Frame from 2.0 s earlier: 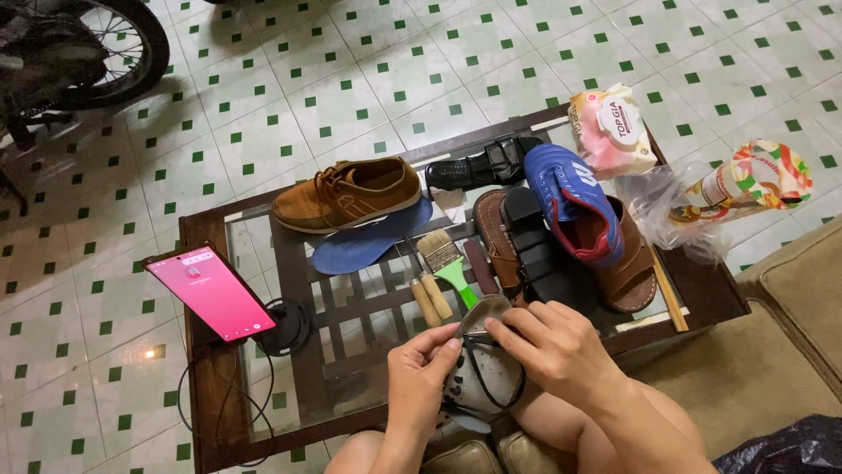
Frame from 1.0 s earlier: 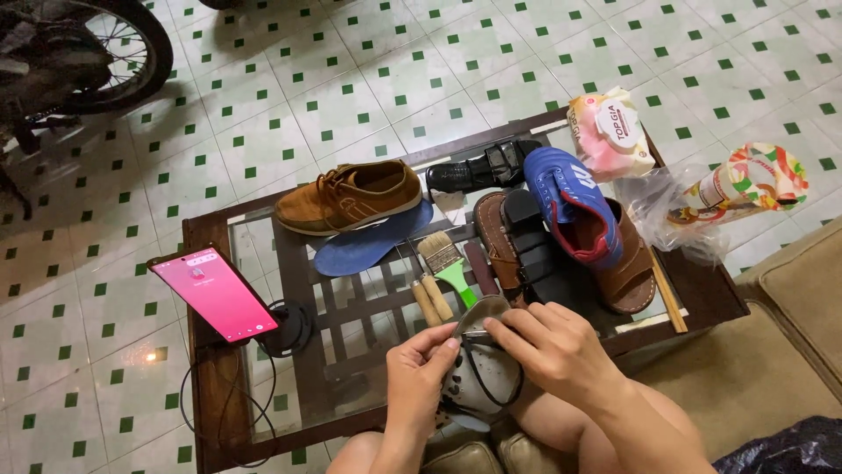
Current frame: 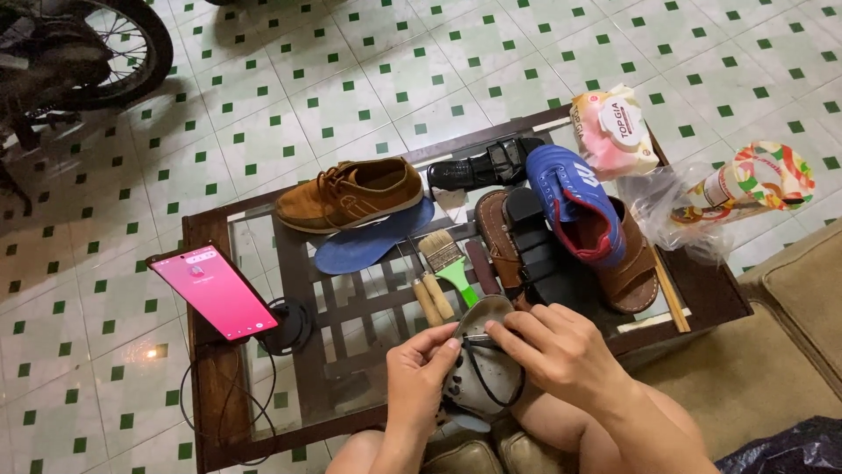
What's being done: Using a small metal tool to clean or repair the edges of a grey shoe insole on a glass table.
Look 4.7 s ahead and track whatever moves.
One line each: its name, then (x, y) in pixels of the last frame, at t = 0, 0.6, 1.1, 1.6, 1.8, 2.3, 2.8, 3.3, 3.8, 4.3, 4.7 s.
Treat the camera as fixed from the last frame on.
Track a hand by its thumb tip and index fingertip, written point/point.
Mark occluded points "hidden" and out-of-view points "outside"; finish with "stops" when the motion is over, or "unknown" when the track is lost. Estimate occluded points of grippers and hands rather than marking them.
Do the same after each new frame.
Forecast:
grey sandal with black straps: (483, 361) (483, 362) (484, 362) (483, 363) (484, 362) (483, 363) (486, 364) (484, 360) (485, 358) (480, 349) (481, 341)
small metal tool: (480, 336) (480, 335) (479, 338) (483, 333) (485, 337) (479, 338) (489, 328) (483, 341) (483, 317) (499, 339) (498, 352)
right hand: (511, 333)/(492, 325) (511, 325)/(494, 322) (511, 335)/(493, 324) (519, 326)/(498, 319) (520, 329)/(501, 325) (511, 338)/(493, 328) (528, 321)/(503, 315) (520, 334)/(495, 327) (501, 320)/(497, 312) (488, 339)/(484, 332) (490, 356)/(474, 349)

